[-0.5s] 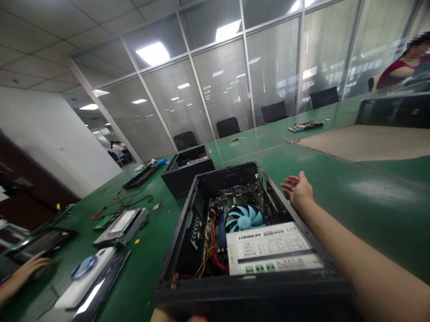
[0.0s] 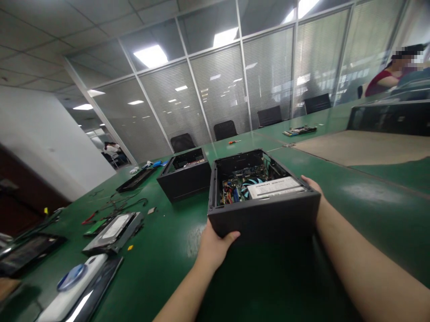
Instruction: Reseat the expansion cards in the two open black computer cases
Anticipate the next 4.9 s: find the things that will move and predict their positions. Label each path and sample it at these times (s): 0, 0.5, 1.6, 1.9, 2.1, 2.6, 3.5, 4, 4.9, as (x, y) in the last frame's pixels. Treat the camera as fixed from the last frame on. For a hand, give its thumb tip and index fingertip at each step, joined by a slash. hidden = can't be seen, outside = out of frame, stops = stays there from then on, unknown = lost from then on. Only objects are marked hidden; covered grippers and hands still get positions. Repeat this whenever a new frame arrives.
black computer case with light blue fan: (261, 197) (264, 176) (262, 165) stops
black computer case with black fan and red card: (185, 174) (185, 174) (185, 173) (187, 173) (185, 175) (185, 187) (201, 247) (207, 260) (211, 241)
red expansion card: (193, 164) (193, 164) (193, 164) (194, 163) (191, 163) (190, 170) (203, 199) (203, 206) (214, 202)
left hand: (236, 232)/(223, 215) (245, 197)/(229, 189) (197, 168)/(190, 163) (186, 167)/(180, 174) (184, 167)/(179, 175) (180, 178)/(175, 187) (167, 298)/(173, 297) (186, 252)/(180, 262) (216, 207)/(219, 202)

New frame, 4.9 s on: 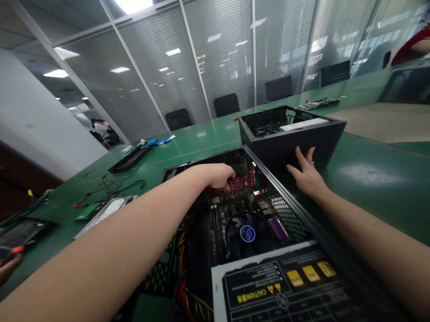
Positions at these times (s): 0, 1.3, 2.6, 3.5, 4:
red expansion card: (230, 185) (222, 193) (227, 183) (226, 184) (229, 185)
left hand: (230, 190)/(232, 184) (223, 195)/(226, 192) (226, 187)/(229, 182) (224, 187)/(229, 183) (229, 190)/(232, 185)

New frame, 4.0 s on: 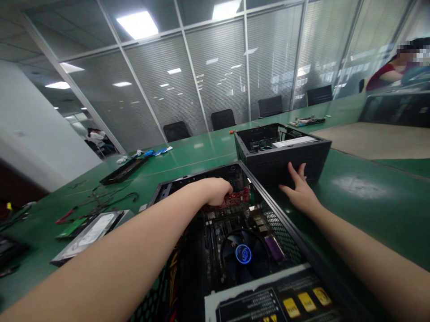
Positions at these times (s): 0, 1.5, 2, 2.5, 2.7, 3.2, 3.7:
black computer case with black fan and red card: (234, 257) (234, 257) (209, 226) (195, 209) (191, 203) (179, 169) (178, 165)
red expansion card: (226, 199) hidden (221, 202) (208, 182) (199, 170) (188, 155) (187, 153)
left hand: (226, 206)/(229, 200) (246, 212)/(244, 206) unknown

